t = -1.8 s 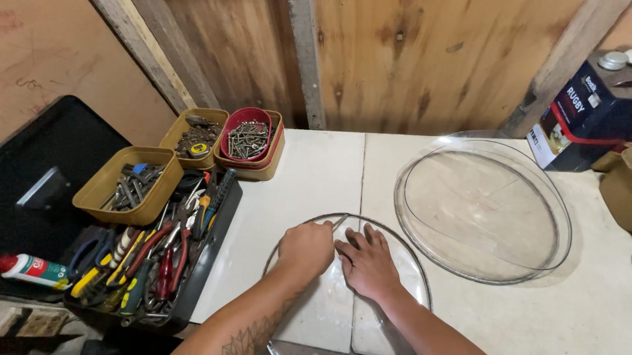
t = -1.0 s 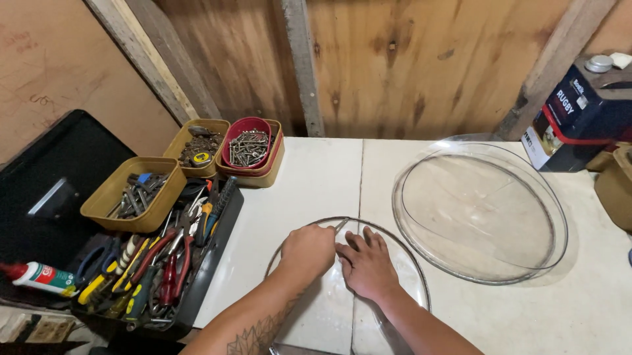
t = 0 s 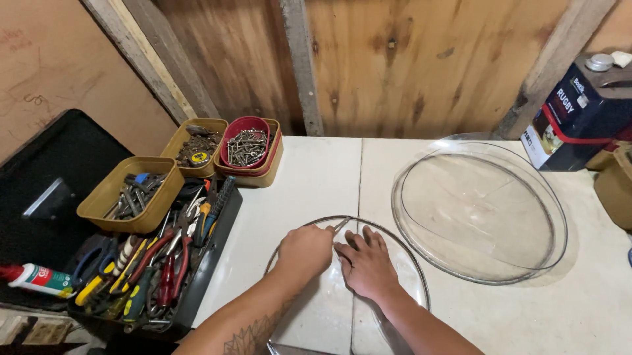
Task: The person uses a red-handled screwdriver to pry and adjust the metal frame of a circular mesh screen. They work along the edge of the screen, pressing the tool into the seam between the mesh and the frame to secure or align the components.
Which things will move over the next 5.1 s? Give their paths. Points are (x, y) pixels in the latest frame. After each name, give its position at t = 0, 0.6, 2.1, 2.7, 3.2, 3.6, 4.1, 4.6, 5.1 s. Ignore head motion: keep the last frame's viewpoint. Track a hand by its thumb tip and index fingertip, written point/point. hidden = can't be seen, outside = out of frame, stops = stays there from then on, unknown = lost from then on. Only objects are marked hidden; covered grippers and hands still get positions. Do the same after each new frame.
red-handled screwdriver: (335, 231) (332, 233) (340, 229) (333, 233) (310, 200) (307, 229) (322, 234) (318, 231) (311, 232)
left hand: (318, 246)/(327, 240) (325, 242)/(324, 242) (326, 247)/(331, 239) (330, 238)/(332, 236) (312, 211)/(301, 200) (311, 253)/(307, 254) (319, 258)/(312, 258) (312, 259)/(305, 246) (310, 264)/(305, 244)
right hand: (342, 257)/(336, 246) (343, 258)/(336, 246) (343, 259)/(339, 247) (344, 257)/(336, 246) (344, 258)/(336, 246) (346, 256)/(337, 245) (345, 255)/(341, 243) (345, 256)/(340, 244) (350, 253)/(349, 241)

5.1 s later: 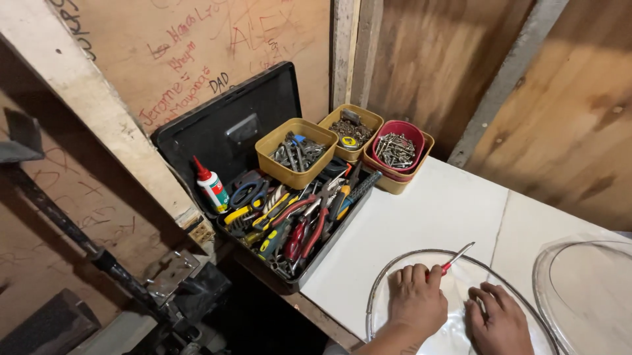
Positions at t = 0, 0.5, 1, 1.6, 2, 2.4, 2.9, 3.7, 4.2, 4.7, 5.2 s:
red-handled screwdriver: (450, 263) (449, 266) (448, 265) (450, 261) (450, 260) (448, 265) (450, 261) (451, 262) (449, 261) (455, 276) (436, 277)
left hand: (438, 294)/(438, 273) (437, 295)/(441, 274) (437, 291)/(441, 273) (437, 290)/(444, 271) (436, 290)/(443, 270) (436, 292)/(441, 273) (437, 290)/(442, 271) (439, 289)/(445, 269) (435, 283)/(438, 262) (439, 294)/(444, 274) (421, 294)/(425, 274)
right hand: (472, 303)/(473, 290) (473, 304)/(482, 283) (472, 305)/(484, 275) (474, 305)/(475, 283) (473, 304)/(476, 280) (474, 305)/(484, 274) (475, 304)/(475, 280) (474, 305)/(485, 275) (478, 302)/(482, 290) (476, 307)/(473, 288) (460, 307)/(451, 291)

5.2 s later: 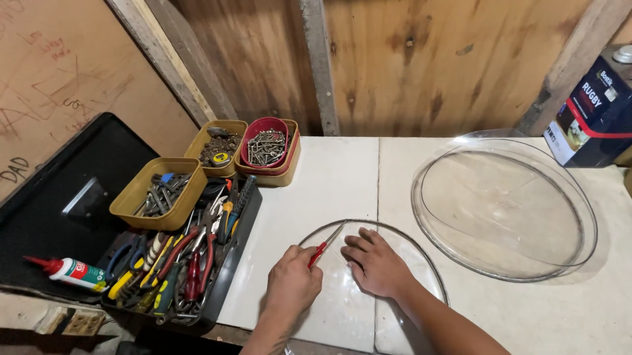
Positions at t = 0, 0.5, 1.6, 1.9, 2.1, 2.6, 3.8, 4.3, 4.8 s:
red-handled screwdriver: (323, 247) (328, 239) (335, 236) (334, 238) (340, 232) (346, 230) stops
left hand: (313, 268)/(315, 248) (314, 262)/(322, 244) (330, 242)/(332, 239) (330, 244)/(331, 240) (322, 252)/(334, 236) (333, 250)/(338, 237) (335, 249)/(339, 242) (343, 258)/(347, 244) (333, 249)/(338, 239)

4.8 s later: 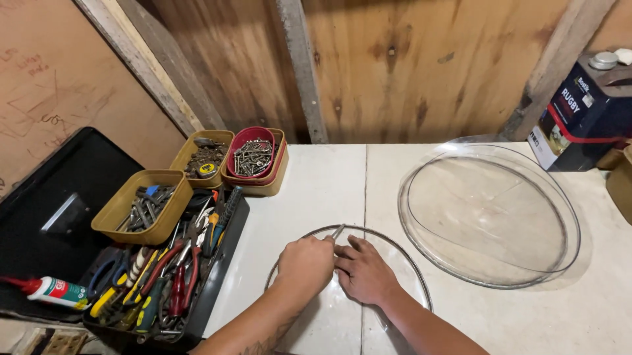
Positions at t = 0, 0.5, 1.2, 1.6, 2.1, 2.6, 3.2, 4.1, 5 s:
left hand: (318, 258)/(324, 249) (315, 257)/(323, 256) (322, 256)/(327, 249) (321, 255)/(327, 245) (330, 255)/(335, 255) (322, 255)/(325, 249) (321, 255)/(325, 248) (326, 253)/(331, 251) (327, 254)/(326, 248)

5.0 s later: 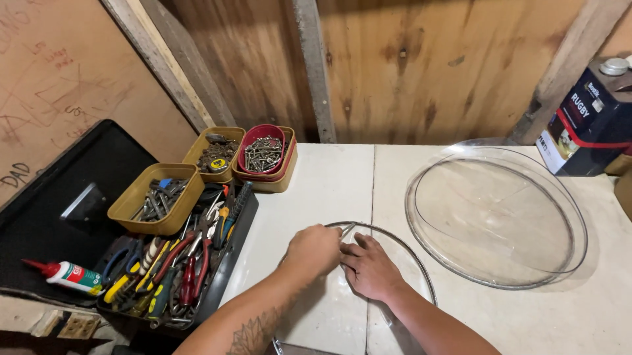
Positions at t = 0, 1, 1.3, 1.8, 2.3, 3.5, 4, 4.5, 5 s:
red-handled screwdriver: (343, 233) (350, 232) (341, 232) (342, 231) (350, 230) (316, 227) (317, 233) (313, 233) (266, 256)
left hand: (334, 250)/(333, 245) (340, 255)/(348, 248) (332, 246)/(332, 245) (338, 251)/(333, 244) (339, 246)/(341, 248) (319, 247)/(316, 253) (317, 255)/(318, 257) (314, 253)/(315, 257) (270, 278)/(262, 270)
right hand: (344, 266)/(337, 256) (348, 267)/(340, 249) (345, 266)/(337, 258) (345, 266)/(335, 255) (345, 267)/(344, 260) (345, 264)/(334, 252) (345, 263)/(336, 252) (342, 261)/(342, 255) (383, 273)/(395, 248)

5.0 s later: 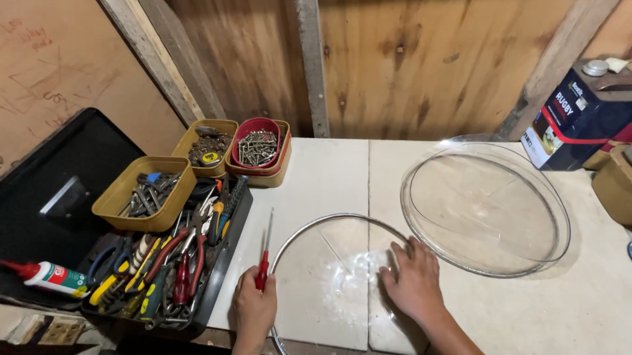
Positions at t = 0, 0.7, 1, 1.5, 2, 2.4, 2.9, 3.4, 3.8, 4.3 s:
red-handled screwdriver: (265, 254) (256, 268) (262, 262) (290, 235) (303, 230) (336, 231) (339, 233) (341, 240) (341, 241) (355, 246)
round clear screen with metal frame: (353, 290) (365, 296) (366, 298) (365, 295) stops
left hand: (270, 277)/(260, 269) (265, 290)/(265, 292) (271, 286)/(265, 282) (292, 262)/(284, 254) (298, 253)/(292, 241) (326, 254)/(326, 223) (329, 250)/(331, 229) (336, 264)/(326, 235) (337, 263)/(332, 247) (348, 268)/(345, 249)
right hand: (383, 269)/(394, 244) (357, 265)/(358, 248) (343, 289)/(344, 270) (330, 269)/(330, 249) (304, 243)/(306, 235) (302, 257)/(302, 234) (304, 265)/(299, 233) (306, 254)/(301, 233) stops

